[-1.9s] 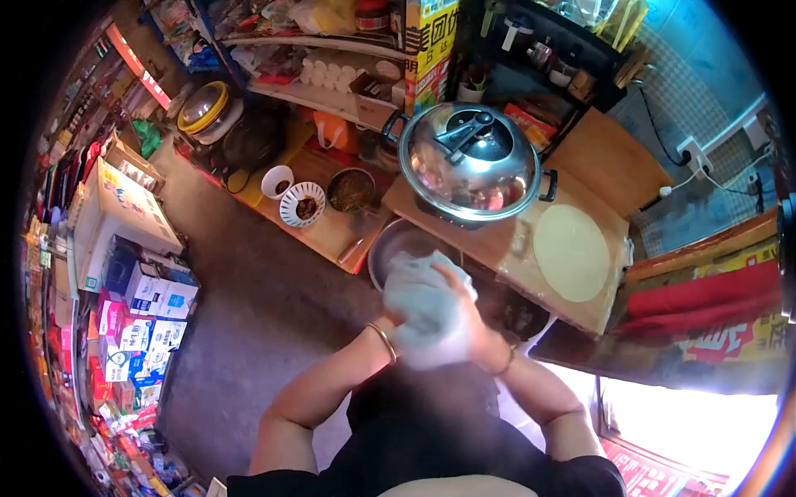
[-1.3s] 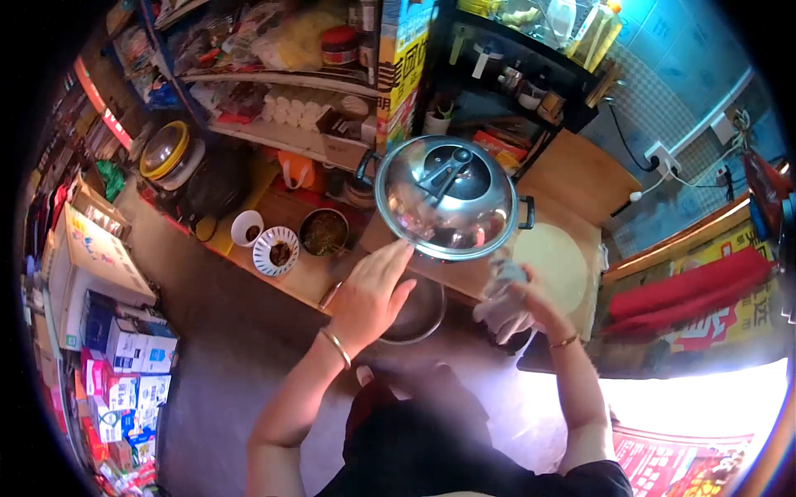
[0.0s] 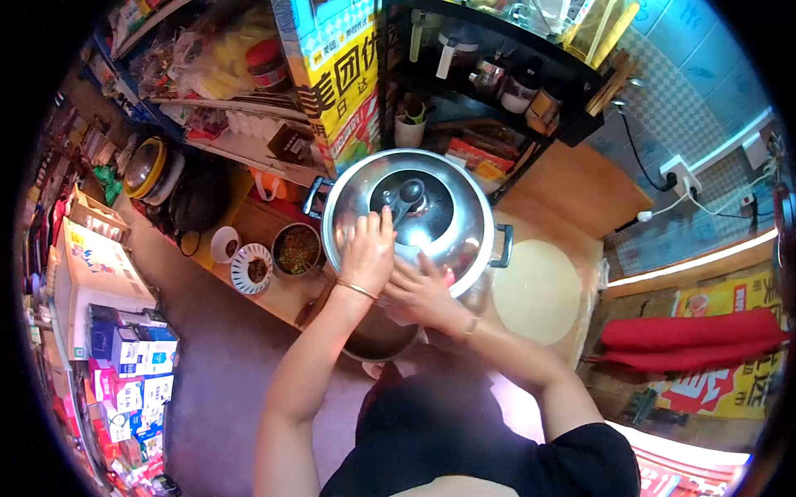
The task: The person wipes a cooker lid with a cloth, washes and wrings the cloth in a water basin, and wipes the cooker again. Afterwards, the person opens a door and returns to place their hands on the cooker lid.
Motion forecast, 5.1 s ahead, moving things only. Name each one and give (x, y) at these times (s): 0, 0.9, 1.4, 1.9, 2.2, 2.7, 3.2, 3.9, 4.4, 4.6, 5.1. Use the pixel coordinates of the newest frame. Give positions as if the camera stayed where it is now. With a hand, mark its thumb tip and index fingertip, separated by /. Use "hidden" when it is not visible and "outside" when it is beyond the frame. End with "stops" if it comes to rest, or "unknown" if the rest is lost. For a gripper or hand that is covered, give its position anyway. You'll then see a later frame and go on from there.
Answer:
grey-blue cloth: (405, 288) (441, 166) (481, 246) (464, 198) (420, 234) (439, 315) (447, 175) (352, 209) (300, 236) (314, 189) (304, 215)
left hand: (392, 236)/(385, 210) (393, 235)/(387, 204) (396, 235)/(388, 206) (337, 271)/(328, 264) (358, 288)/(356, 296) (356, 296)/(358, 306) (361, 296)/(361, 306) (360, 294)/(359, 303) (321, 345)/(332, 349) (307, 388)/(317, 390) (305, 394)/(314, 396)
right hand: (393, 301)/(381, 270) (413, 148)/(413, 148) (467, 255)/(489, 235) (455, 214)/(470, 188) (416, 266)/(415, 238) (446, 319)/(438, 300) (431, 154)/(431, 147) (320, 258)/(317, 238) (289, 211)/(287, 200) (294, 205)/(301, 188) (299, 245)/(289, 228)

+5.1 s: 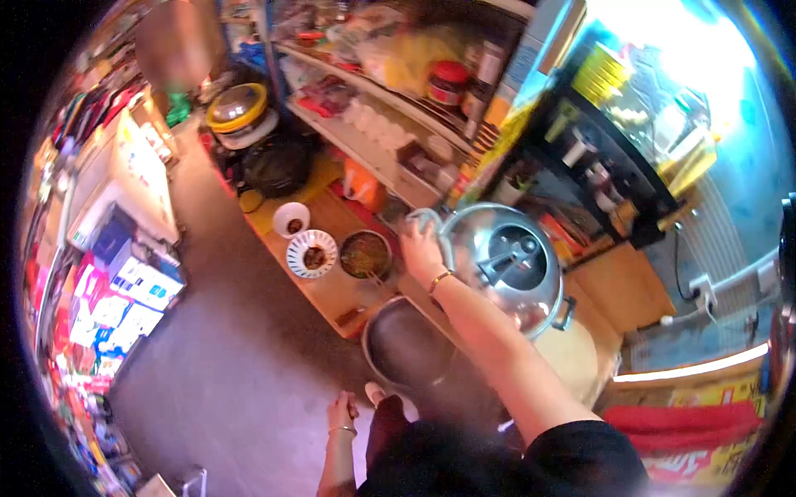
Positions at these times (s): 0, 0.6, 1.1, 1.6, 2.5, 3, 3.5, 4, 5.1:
grey-blue cloth: (425, 227) (574, 304) (581, 331) hidden hidden hidden hidden hidden hidden
translucent door curtain panel with dark edges: hidden hidden hidden hidden hidden hidden (195, 14) (195, 14) outside
left hand: (343, 391)/(350, 396) (361, 376)/(366, 382) (386, 413)/(390, 415) (310, 473)/(313, 474) (169, 328)/(176, 330) (141, 251)/(143, 258) (149, 157)/(150, 162) (142, 135)/(144, 137) (243, 6)/(245, 4)
right hand: (409, 251)/(405, 232) (562, 321)/(574, 305) (599, 321)/(591, 317) (444, 382)/(442, 383) (222, 251)/(228, 251) (185, 187)/(187, 193) (183, 148)/(183, 153) (175, 108)/(175, 111) (228, 42)/(230, 44)

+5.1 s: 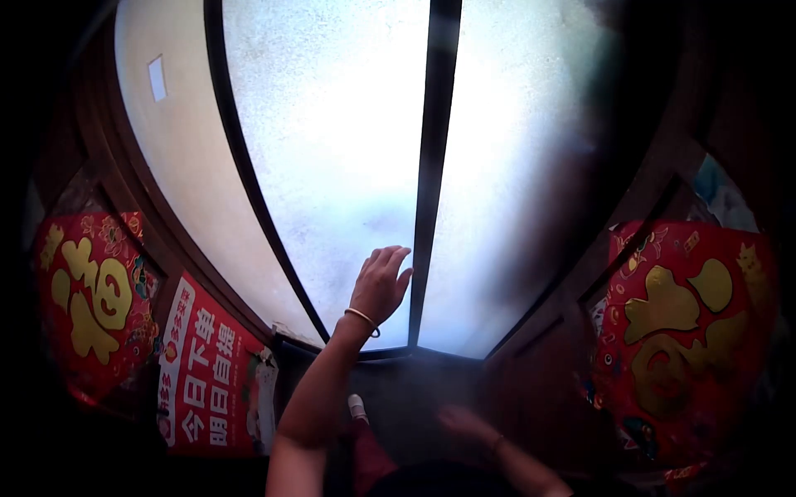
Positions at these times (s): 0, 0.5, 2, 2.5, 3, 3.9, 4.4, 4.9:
translucent door curtain panel with dark edges: (330, 174) (321, 116) hidden hidden (367, 112) (282, 140) (307, 175) (288, 172)
left hand: (407, 270)/(407, 253) (374, 137)/(372, 128) unknown
right hand: (436, 416)/(436, 414) (382, 251)/(383, 252) unknown

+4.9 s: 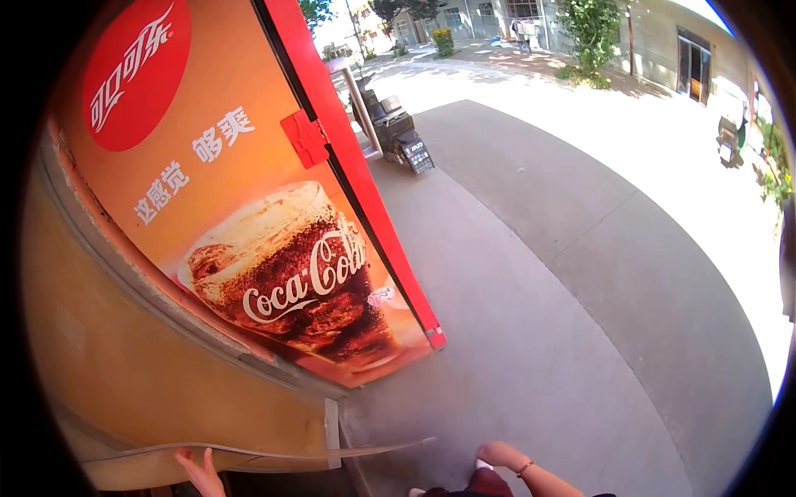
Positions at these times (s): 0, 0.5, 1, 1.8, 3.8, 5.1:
translucent door curtain panel with dark edges: (224, 462) (169, 454) (189, 296) (302, 263) stops
left hand: (203, 452)/(180, 447) (216, 468)/(185, 461) outside/(227, 489) outside outside unknown
right hand: (477, 454)/(480, 454) outside (204, 409)/(200, 411) (219, 311)/(220, 308) outside unknown

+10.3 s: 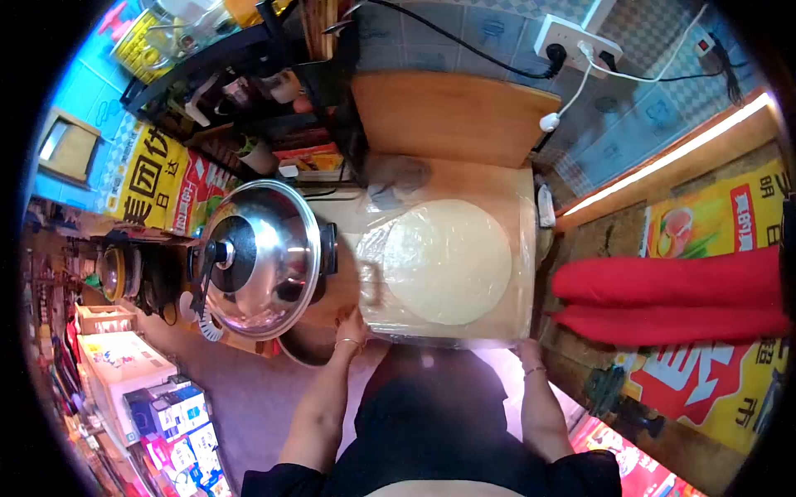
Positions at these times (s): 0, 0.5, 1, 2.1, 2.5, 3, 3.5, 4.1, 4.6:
grey-blue cloth: (396, 181) (396, 181) (396, 181) (396, 181) (396, 181) (396, 181) (402, 149) (355, 200) (355, 242)
left hand: (366, 322)/(357, 305) (378, 299)/(370, 279) (382, 260)/(383, 249) (372, 261)/(369, 256) (363, 275)/(364, 273) (356, 430)/(356, 442) (364, 436)/(371, 439) (347, 424)/(354, 425) (348, 430)/(355, 427)
right hand: (513, 339)/(515, 343) (515, 351)/(512, 356) (512, 387)/(509, 385) (502, 390)/(500, 388) (499, 380)/(497, 379) (398, 213)/(407, 181) (401, 160)/(410, 144) (362, 206)/(363, 192) (357, 244)/(356, 240)

